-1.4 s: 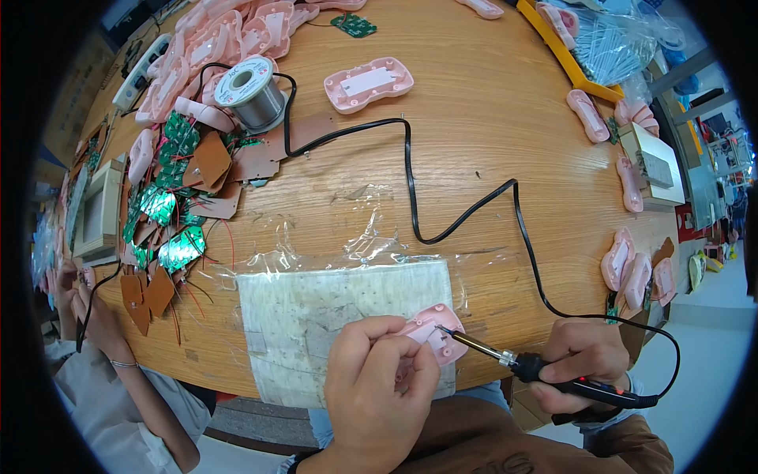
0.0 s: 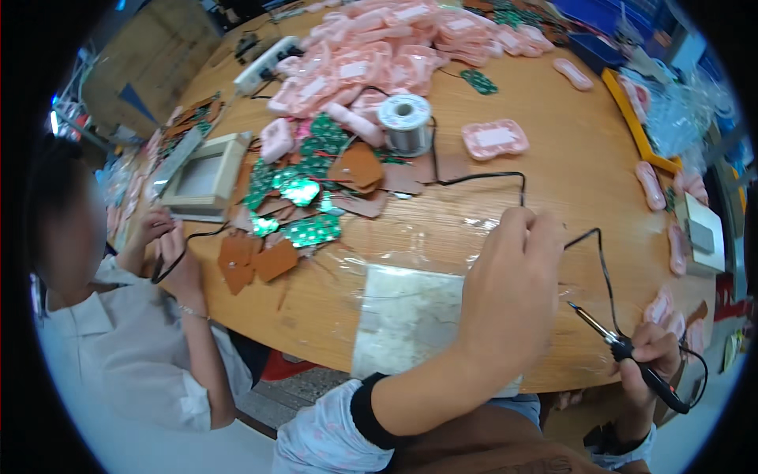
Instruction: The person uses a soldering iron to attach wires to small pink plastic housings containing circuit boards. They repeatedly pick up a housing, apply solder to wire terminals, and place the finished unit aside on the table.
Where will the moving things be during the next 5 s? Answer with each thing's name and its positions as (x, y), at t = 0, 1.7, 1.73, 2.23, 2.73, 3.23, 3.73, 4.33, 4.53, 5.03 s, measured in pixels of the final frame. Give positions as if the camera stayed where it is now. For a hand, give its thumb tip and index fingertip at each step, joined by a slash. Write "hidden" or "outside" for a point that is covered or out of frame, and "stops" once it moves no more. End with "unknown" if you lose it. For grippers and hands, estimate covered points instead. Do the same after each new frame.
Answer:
black soldering iron: (623, 348) (629, 300) (629, 300) (607, 314) (614, 363) (570, 391) (586, 387) (592, 384) (588, 386) (566, 393)
pink plastic housing: hidden (520, 345) (520, 345) (520, 345) (506, 341) (508, 338) (503, 342) (511, 339) (509, 341) (503, 344)
green and brown circuit board with wires: (276, 260) (500, 413) (505, 417) hidden hidden hidden hidden hidden hidden hidden
left hand: (532, 244)/(526, 231) (491, 386)/(487, 381) (496, 391)/(494, 380) (499, 365)/(499, 352) (502, 359)/(501, 355) (506, 352)/(506, 350) (495, 356)/(490, 360) (499, 357)/(498, 354) (498, 360)/(495, 353) (492, 361)/(492, 355)
right hand: (619, 366)/(640, 354) (570, 375)/(612, 336) (571, 374)/(613, 337) (553, 353)/(579, 345) (593, 402)/(639, 351) (565, 410)/(584, 398) (580, 405)/(600, 390) (586, 400)/(606, 387) (583, 403)/(601, 391) (563, 410)/(578, 402)

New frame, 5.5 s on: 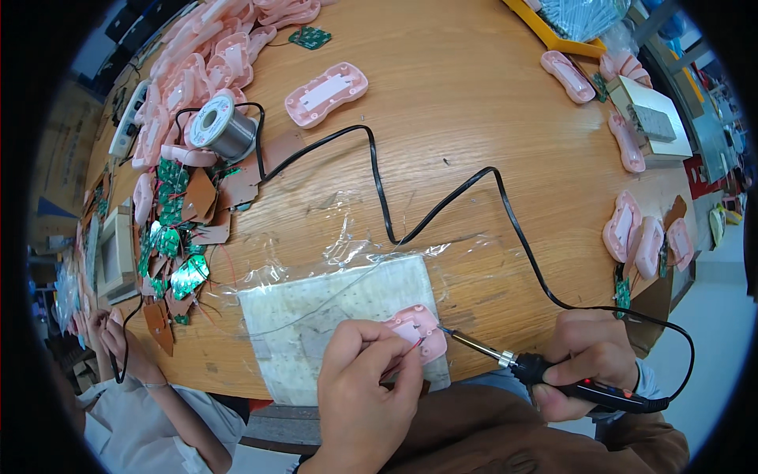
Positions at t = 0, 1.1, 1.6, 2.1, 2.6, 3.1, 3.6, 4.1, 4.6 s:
black soldering iron: (531, 369) (520, 355) (546, 342) (589, 343) (681, 274) (649, 241) (622, 310) (526, 373) (510, 372)
pink plastic housing: (410, 335) (422, 327) (423, 327) (405, 328) (547, 153) (572, 123) stops
pink plastic housing: (326, 95) (326, 95) (326, 95) (326, 95) (358, 195) (410, 340) (405, 349) (408, 343) (408, 342)
green and brown circuit board with wires: hidden (427, 379) (429, 379) (393, 373) (527, 205) (595, 157) stops
thin silver solder wire: (322, 305) (322, 305) (322, 305) (322, 305) (322, 305) (322, 305) (372, 322) (419, 335) (417, 337)
left hand: (410, 356)/(403, 351) (415, 337)/(407, 345) (413, 338)/(405, 347) (410, 353)/(383, 321) (412, 91)/(355, 66) (393, 343)/(382, 329) (391, 314)/(382, 307) (402, 352)/(396, 352) (403, 351)/(397, 352)
right hand: (528, 392)/(550, 377) (519, 374)/(540, 361) (543, 368)/(570, 347) (587, 374)/(620, 343) (699, 301)/(695, 282) (673, 265)/(673, 249) (631, 341)/(654, 307) (521, 398)/(540, 381) (509, 396)/(526, 382)

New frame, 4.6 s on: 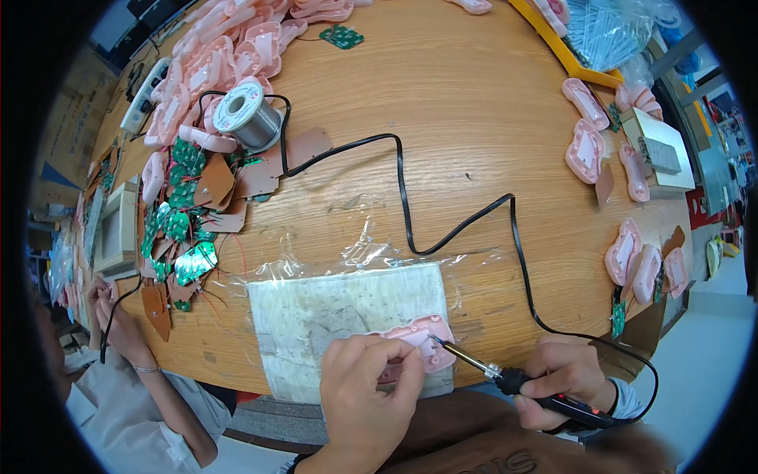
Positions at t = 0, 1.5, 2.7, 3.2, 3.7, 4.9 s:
black soldering iron: (512, 380) (567, 312) (519, 299) (574, 343) (527, 384) (521, 373)
pink plastic housing: (416, 346) (416, 342) (416, 342) (416, 342) (425, 338) (432, 337)
green and brown circuit board with wires: hidden (210, 234) (397, 378) (382, 399) hidden hidden
thin silver solder wire: (422, 342) (344, 312) stops
left hand: (410, 355)/(405, 356) (225, 253)/(230, 240) (441, 392)/(438, 381) (423, 386)/(405, 367) (419, 358)/(416, 355) (421, 348)/(414, 350)
right hand: (509, 403)/(527, 390) (576, 333)/(598, 315) (483, 388)/(518, 339) (543, 413)/(594, 333) (521, 406)/(543, 389) (519, 395)/(540, 380)

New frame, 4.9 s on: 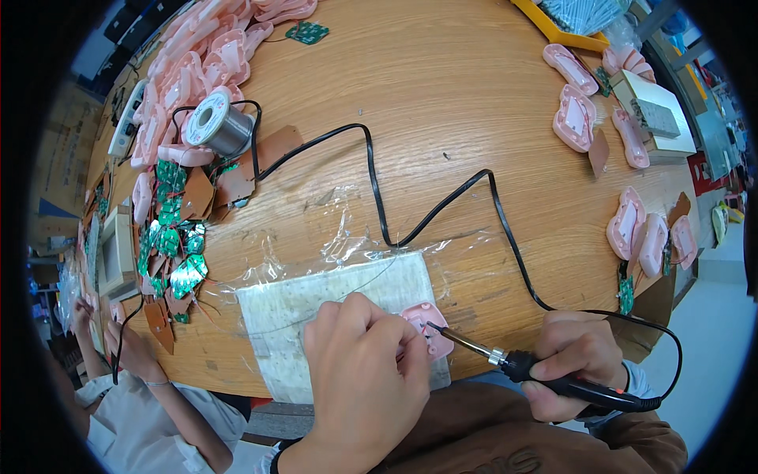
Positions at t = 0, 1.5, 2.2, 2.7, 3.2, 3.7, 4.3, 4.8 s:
black soldering iron: (519, 365) (658, 333) (660, 230) (668, 242) (631, 284) (593, 296) (538, 232) (508, 372)
pink plastic housing: (422, 331) (423, 331) (562, 131) stops
pink plastic housing: hidden hidden (183, 67) (413, 291) (370, 347) (370, 347) (370, 347) (382, 334)
green and brown circuit board with wires: hidden (371, 375) (572, 185) stops
thin silver solder wire: (355, 289) hidden hidden hidden (381, 215) (394, 229) (373, 335) (397, 335)
left hand: (412, 342)/(405, 345) (424, 338)/(404, 292) (237, 79)/(206, 65) (436, 318)/(365, 259) (385, 239)/(369, 228) (401, 243)/(389, 231) (375, 371)/(352, 351) (383, 355)/(374, 354)
right hand: (518, 387)/(539, 373) (662, 374)/(676, 335) (675, 252)/(676, 244) (680, 271)/(684, 249) (639, 316)/(656, 286) (595, 333)/(629, 293) (486, 292)/(520, 262) (502, 399)/(524, 382)

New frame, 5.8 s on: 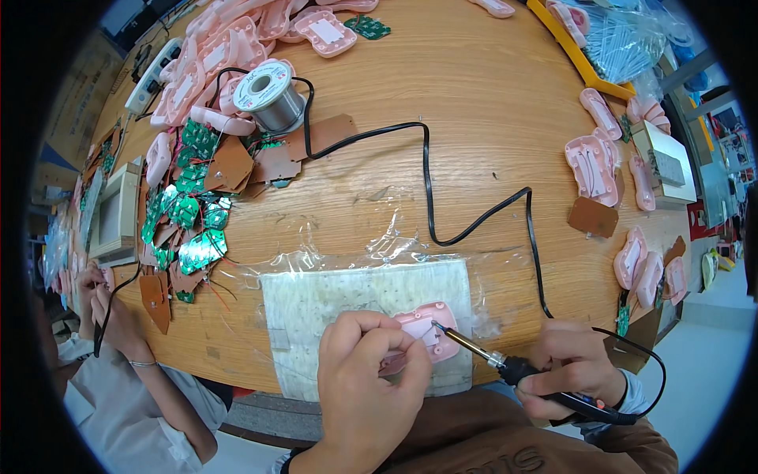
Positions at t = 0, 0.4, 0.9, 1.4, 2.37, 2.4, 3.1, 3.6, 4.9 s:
black soldering iron: (516, 371) (533, 378) (524, 377) (570, 348) (543, 296) (534, 297) (557, 299) (572, 306) (520, 381)
green and brown circuit board with wires: hidden hidden hidden hidden (296, 353) (319, 360) (385, 423) (443, 406) (401, 376)
thin silver solder wire: (425, 334) (429, 345) (431, 344) (451, 289) hidden hidden (390, 284) stops
left hand: (414, 349)/(407, 348) (417, 357)/(412, 356) (421, 358)/(416, 357) (422, 315)/(411, 305) (277, 378)/(236, 360) (306, 386)/(264, 367) (450, 404)/(435, 393) (447, 376)/(444, 360) (423, 356)/(418, 355)
right hand: (515, 394)/(524, 386) (528, 398)/(549, 381) (525, 397)/(538, 388) (563, 385)/(590, 356) (527, 396)/(526, 332) (494, 400)/(493, 348) (489, 399)/(541, 358) (477, 391)/(515, 384) (523, 400)/(537, 389)

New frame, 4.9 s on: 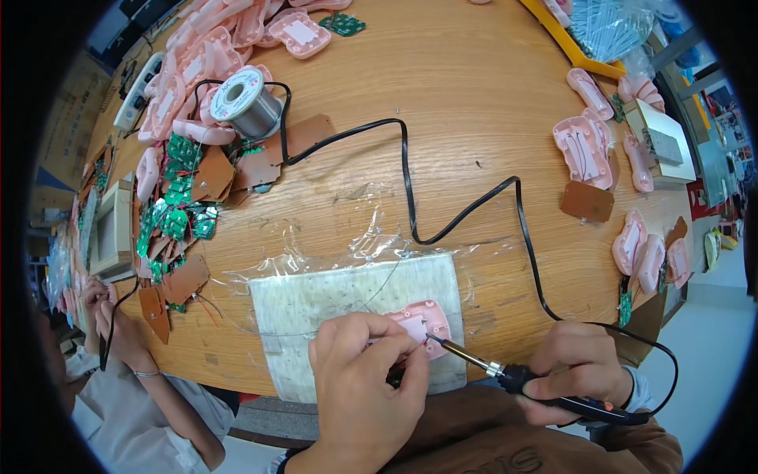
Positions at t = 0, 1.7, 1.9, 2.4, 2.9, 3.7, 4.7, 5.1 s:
black soldering iron: (515, 378) (516, 359) (540, 355) (678, 316) (670, 257) (640, 259) (525, 379) (545, 374)
pink plastic housing: (415, 329) (413, 333) (412, 330) (443, 278) (537, 138) stops
pink plastic housing: (300, 33) (300, 33) (300, 33) (300, 33) (308, 40) (428, 350) stops
green and brown circuit board with wires: (396, 374) (383, 357) (382, 350) (404, 333) (550, 188) stops
thin silver solder wire: (379, 289) (379, 289) (379, 289) (379, 289) (379, 289) (379, 289) (434, 343) (436, 352)
left hand: (414, 355)/(409, 354) (405, 341)/(399, 343) (408, 340)/(396, 343) (472, 336)/(441, 264) (304, 32)/(303, 9) (434, 352)/(416, 306) (421, 363)/(417, 358) (425, 367)/(418, 364)
right hand: (519, 397)/(532, 386) (519, 376)/(534, 366) (536, 376)/(555, 364) (673, 350)/(692, 323) (676, 282)/(680, 273) (635, 281)/(660, 268) (523, 397)/(537, 392) (540, 395)/(556, 389)

